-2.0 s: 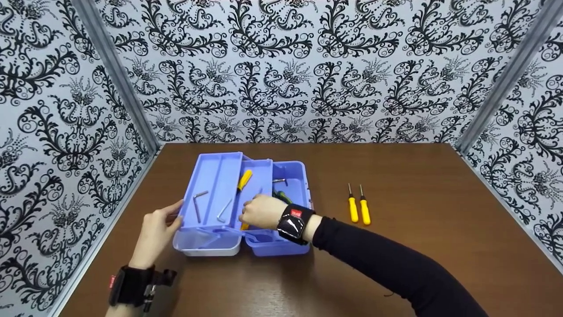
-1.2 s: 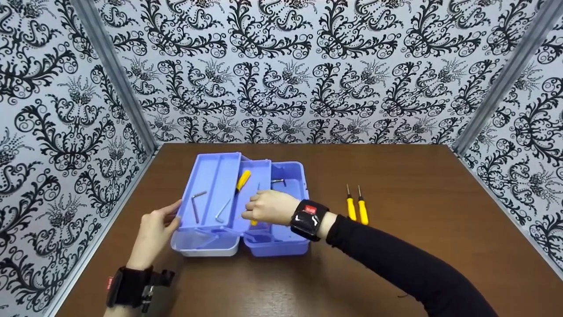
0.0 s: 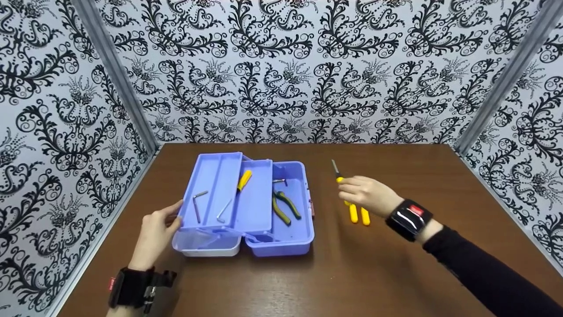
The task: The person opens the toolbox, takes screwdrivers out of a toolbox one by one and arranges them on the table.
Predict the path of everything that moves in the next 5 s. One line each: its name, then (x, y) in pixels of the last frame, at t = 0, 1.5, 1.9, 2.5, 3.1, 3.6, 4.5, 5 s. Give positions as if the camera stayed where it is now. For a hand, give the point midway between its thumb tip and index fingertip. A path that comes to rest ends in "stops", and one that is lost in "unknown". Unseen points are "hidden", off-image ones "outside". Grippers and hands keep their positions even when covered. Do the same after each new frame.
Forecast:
yellow-handled screwdriver: (340, 181) (373, 202) (374, 203) stops
right hand: (343, 196) (375, 216) (374, 216) (380, 208) (382, 217) (378, 216) (369, 183) (328, 178)

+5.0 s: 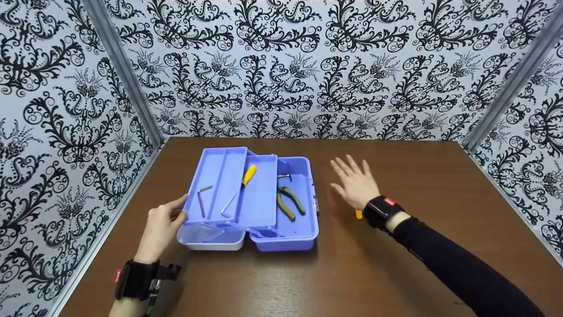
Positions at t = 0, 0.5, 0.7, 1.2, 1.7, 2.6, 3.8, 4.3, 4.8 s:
yellow-handled screwdriver: (246, 179) (246, 179) (246, 179) (246, 179) (246, 179) (253, 191) (321, 164) (363, 172) (393, 198)
right hand: (334, 174) (300, 174) (288, 173) (260, 182) (247, 188) (258, 188) (326, 173) (367, 183) (397, 206)

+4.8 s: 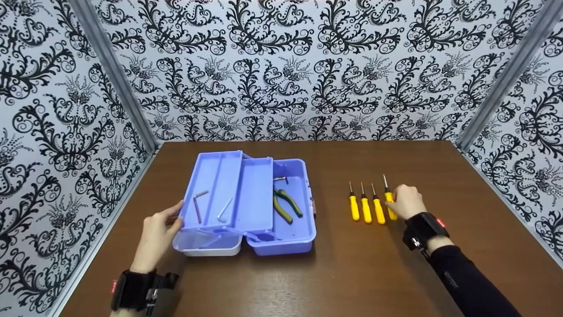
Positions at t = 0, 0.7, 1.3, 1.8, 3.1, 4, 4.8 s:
left hand: (183, 211) (184, 211) (184, 211) (184, 211) (184, 212) (190, 226) (187, 205)
right hand: (393, 206) (394, 210) (392, 213) (391, 196) (310, 216) (307, 225) (313, 224)

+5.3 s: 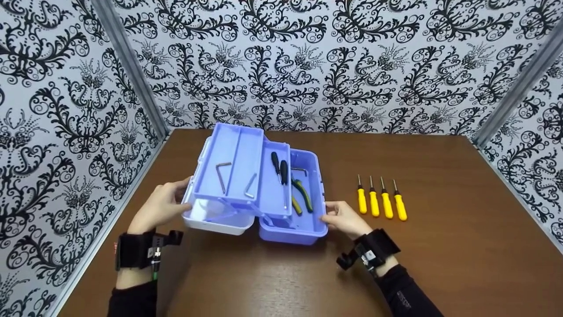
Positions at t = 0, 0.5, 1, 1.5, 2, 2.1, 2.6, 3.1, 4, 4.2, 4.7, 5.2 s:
short black screwdriver: (276, 166) (276, 166) (276, 166) (276, 166) (276, 166) (276, 166) (276, 166) (276, 166) (258, 166) (257, 166) (259, 168) (282, 154)
right hand: (318, 215) (318, 215) (317, 214) (315, 214) (315, 213) (315, 214) (315, 192) (276, 182) (264, 178) (262, 180) (264, 173) (290, 156)

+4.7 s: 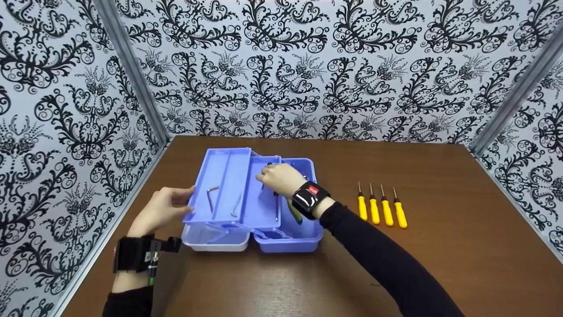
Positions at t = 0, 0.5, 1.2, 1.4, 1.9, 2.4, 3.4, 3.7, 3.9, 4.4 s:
short black screwdriver: (267, 175) (288, 162) (334, 181) (346, 187) (377, 194) (408, 206) (412, 207) hidden hidden hidden
right hand: (266, 180) (291, 163) (332, 176) (346, 181) (378, 189) (408, 202) (413, 208) (413, 201) (408, 193) (374, 169)

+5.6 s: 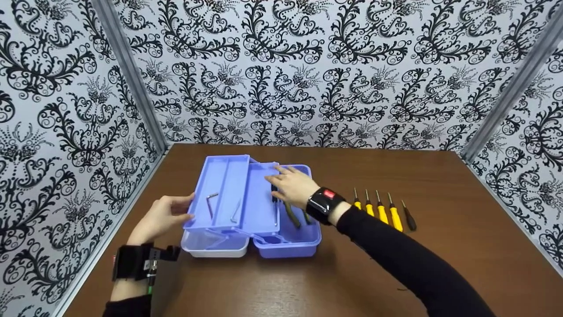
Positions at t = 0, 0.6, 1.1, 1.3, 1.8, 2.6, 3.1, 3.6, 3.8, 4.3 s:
long black screwdriver: (274, 199) (269, 198) (266, 200) (261, 202) (276, 191) (337, 168) (384, 189) (414, 203) (420, 208) (422, 214)
right hand: (270, 188) (272, 196) (266, 197) (265, 198) (284, 189) (340, 177) (386, 195) (416, 210) (422, 216) (425, 222)

